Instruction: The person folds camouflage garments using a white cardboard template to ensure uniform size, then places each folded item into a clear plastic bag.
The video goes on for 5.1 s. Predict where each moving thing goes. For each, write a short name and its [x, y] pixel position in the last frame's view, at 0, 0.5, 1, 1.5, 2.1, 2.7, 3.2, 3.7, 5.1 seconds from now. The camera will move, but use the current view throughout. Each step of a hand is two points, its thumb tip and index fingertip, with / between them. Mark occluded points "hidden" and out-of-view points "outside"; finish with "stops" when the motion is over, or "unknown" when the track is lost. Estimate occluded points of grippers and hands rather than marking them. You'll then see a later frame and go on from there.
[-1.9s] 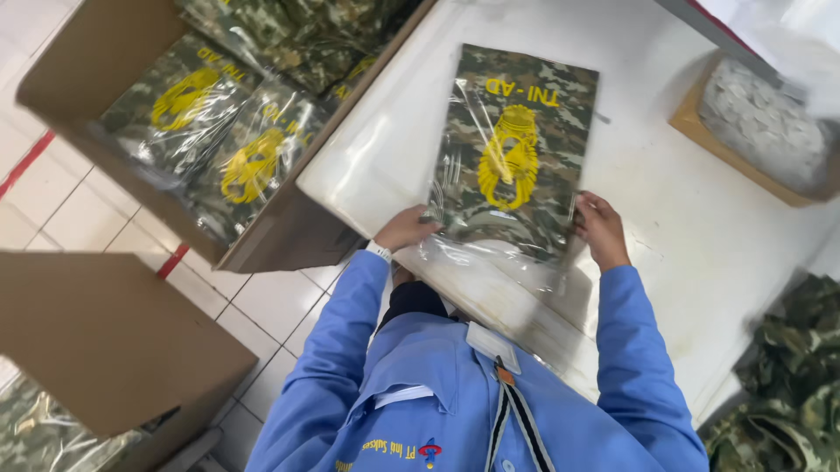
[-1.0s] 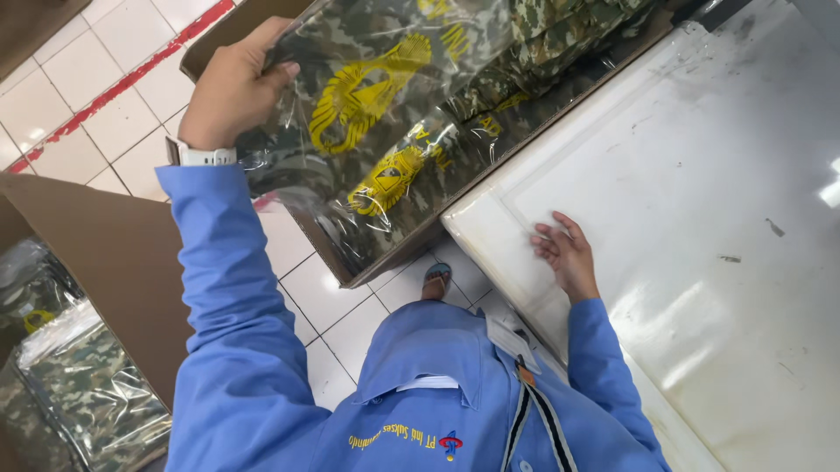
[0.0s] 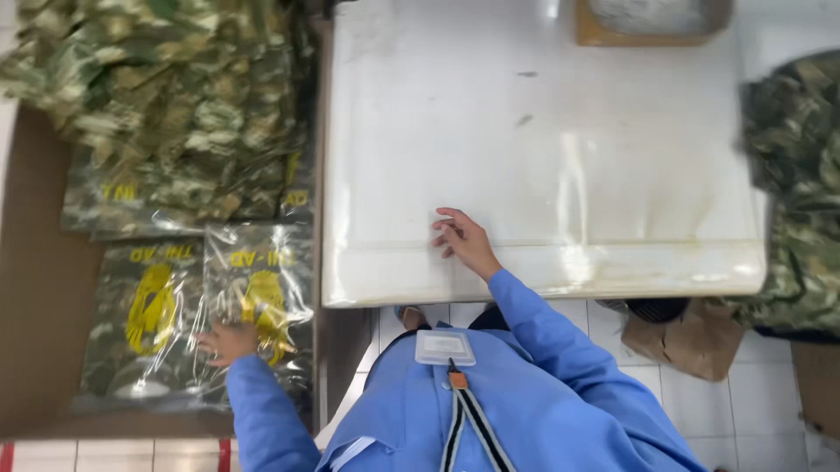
camouflage T-shirt: [803, 197] [803, 197] outside [815, 252] [827, 251] [713, 237] [631, 133] [542, 141] [535, 192]
left hand: [241, 320]/[216, 319] [481, 233]/[488, 209] [726, 252]/[719, 243] [789, 197]/[731, 189] outside outside [561, 86]/[560, 49] [546, 225]/[505, 210] [432, 260]/[415, 234]
right hand: [445, 228]/[438, 212] [770, 220]/[820, 205] outside [785, 343]/[762, 328] [793, 296]/[785, 287] [788, 284]/[780, 263] [776, 254]/[752, 221] [715, 182]/[715, 182] [686, 233]/[700, 212]

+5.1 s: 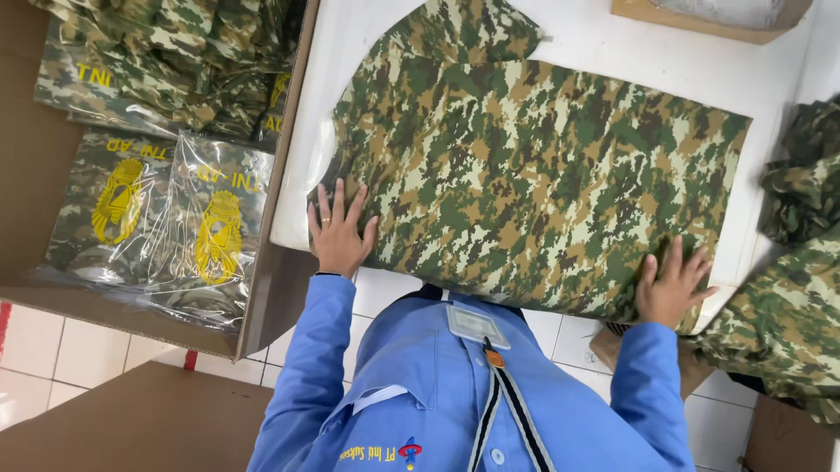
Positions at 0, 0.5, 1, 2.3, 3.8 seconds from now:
white cardboard sheet: hidden hidden hidden outside [443, 151]
left hand: [375, 217]/[363, 186] [406, 119]/[400, 86] [409, 43]/[402, 9] [318, 197]/[295, 172] [309, 209]/[299, 187]
right hand: [653, 255]/[678, 236] [660, 167]/[684, 147] [686, 88]/[712, 75] outside [505, 196]/[517, 185]

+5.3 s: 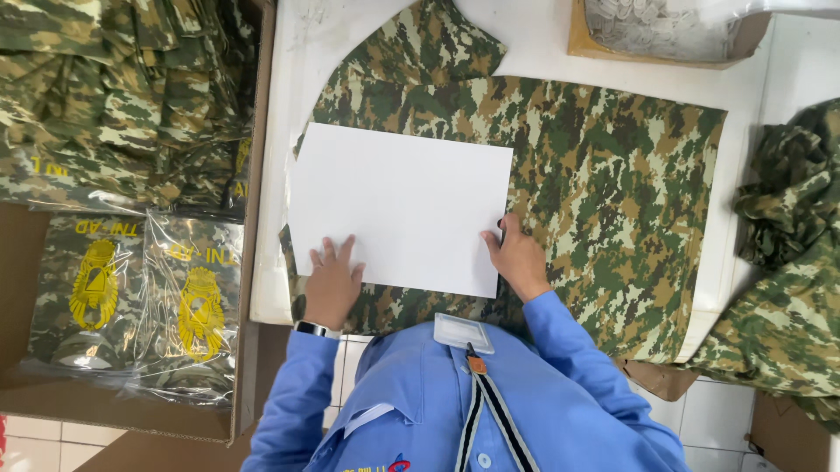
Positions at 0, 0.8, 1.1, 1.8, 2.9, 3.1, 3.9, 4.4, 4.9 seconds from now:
camouflage T-shirt: [532, 203] [522, 194] [519, 226] [514, 245] [543, 241] [523, 250] [512, 261] [512, 245] [504, 269]
white cardboard sheet: [402, 210] [309, 175] stops
left hand: [364, 268]/[352, 236] [349, 49]/[341, 55] [322, 186]/[317, 170] [332, 217]/[332, 211] [351, 208]/[339, 221] [350, 210]/[336, 228] [339, 215]/[330, 209] [345, 310]/[330, 287] [348, 368]/[326, 380]
right hand: [484, 234]/[504, 229] [712, 132]/[694, 111] [724, 233]/[727, 216] [449, 161]/[451, 150] [751, 178]/[747, 188] [636, 194]/[648, 178] [447, 277]/[439, 276] [660, 358]/[698, 388] [637, 389]/[638, 377]

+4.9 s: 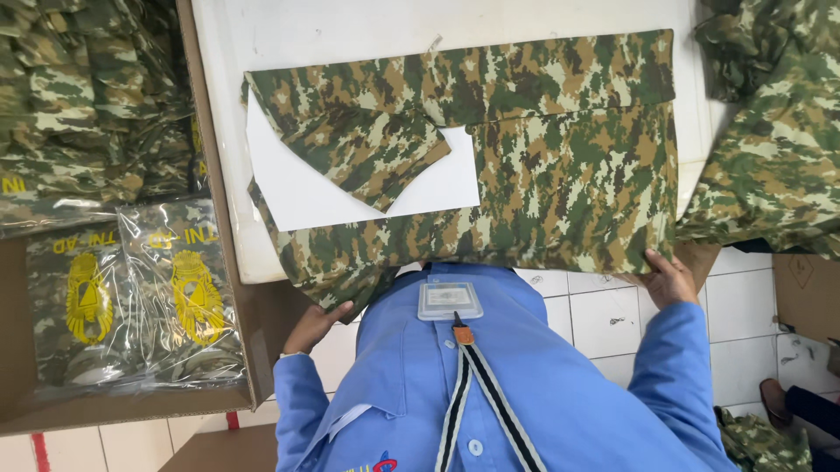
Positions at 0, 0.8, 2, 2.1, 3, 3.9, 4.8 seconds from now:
camouflage T-shirt: [486, 170] [474, 131] [456, 110] [453, 109] [458, 139] [466, 126] [437, 93]
left hand: [354, 303]/[335, 321] [339, 165]/[337, 168] [293, 138]/[282, 141] [287, 128]/[286, 125] [291, 148]/[272, 147] [295, 135]/[287, 134] [289, 147]/[271, 144]
right hand: [646, 253]/[645, 243] [621, 109]/[678, 83] [308, 135]/[300, 127] [309, 145]/[309, 132] [378, 26]/outside outside [288, 125]/[281, 124]

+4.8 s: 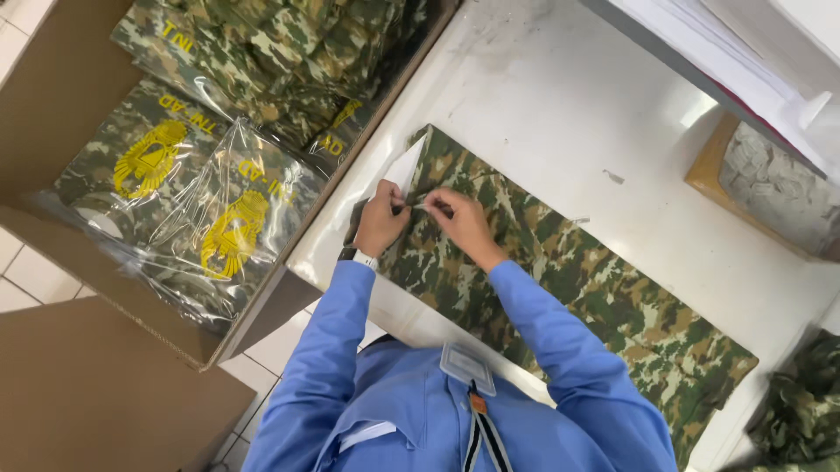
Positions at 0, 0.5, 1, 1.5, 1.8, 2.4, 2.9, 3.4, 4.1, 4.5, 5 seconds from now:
camouflage T-shirt: [551, 269] [540, 262] [541, 264] [548, 268] [553, 280] [523, 283] [519, 278] [612, 373] [544, 304] [539, 315] [532, 312]
white cardboard sheet: [406, 168] [406, 168] [406, 168] [406, 168] [406, 168] [406, 168] [406, 168] [503, 249] [478, 218] [554, 220] [546, 209]
small clear plastic clip: [416, 206] [400, 198] [402, 197] [405, 202] [406, 204] [406, 204] [406, 204] [524, 275] hidden hidden hidden
left hand: [410, 210]/[399, 198] [406, 211]/[398, 203] [404, 211]/[398, 202] [402, 207]/[396, 198] [397, 204]/[392, 196] [528, 304]/[544, 283] [534, 289]/[533, 280] [615, 367]/[615, 365] [532, 360]/[496, 330] [491, 290]/[485, 280] [493, 240]/[492, 240]
right hand: [429, 208]/[424, 203] [413, 193]/[402, 195] [414, 202]/[407, 198] [421, 221]/[412, 206] [450, 249]/[440, 225] [661, 407]/[684, 413] [704, 380]/[731, 392] outside [627, 279]/[634, 258] [589, 400]/[613, 374] [630, 259]/[632, 251]

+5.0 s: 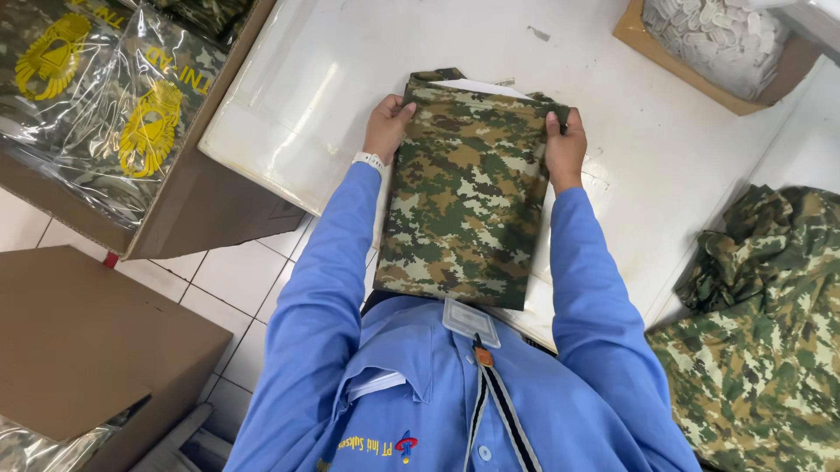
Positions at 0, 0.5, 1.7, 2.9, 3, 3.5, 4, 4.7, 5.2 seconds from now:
camouflage T-shirt: [467, 194] [470, 190] [505, 121] [494, 133] stops
white cardboard sheet: [480, 88] [488, 90] [480, 224] hidden hidden hidden hidden hidden hidden
clear plastic bag with yellow emblem: hidden hidden hidden outside outside outside outside [510, 136] [500, 146]
left hand: [413, 105]/[413, 107] [423, 85]/[411, 74] [401, 196]/[421, 196] [354, 193]/[365, 170] [356, 193]/[364, 170] [364, 201]/[369, 171] [426, 160]/[429, 138] [397, 180]/[399, 174] [422, 191]/[406, 207]
right hand: [553, 113]/[557, 108] [553, 116]/[561, 119] [556, 232]/[546, 220] outside outside outside outside [494, 246]/[477, 243] [433, 189]/[435, 190]

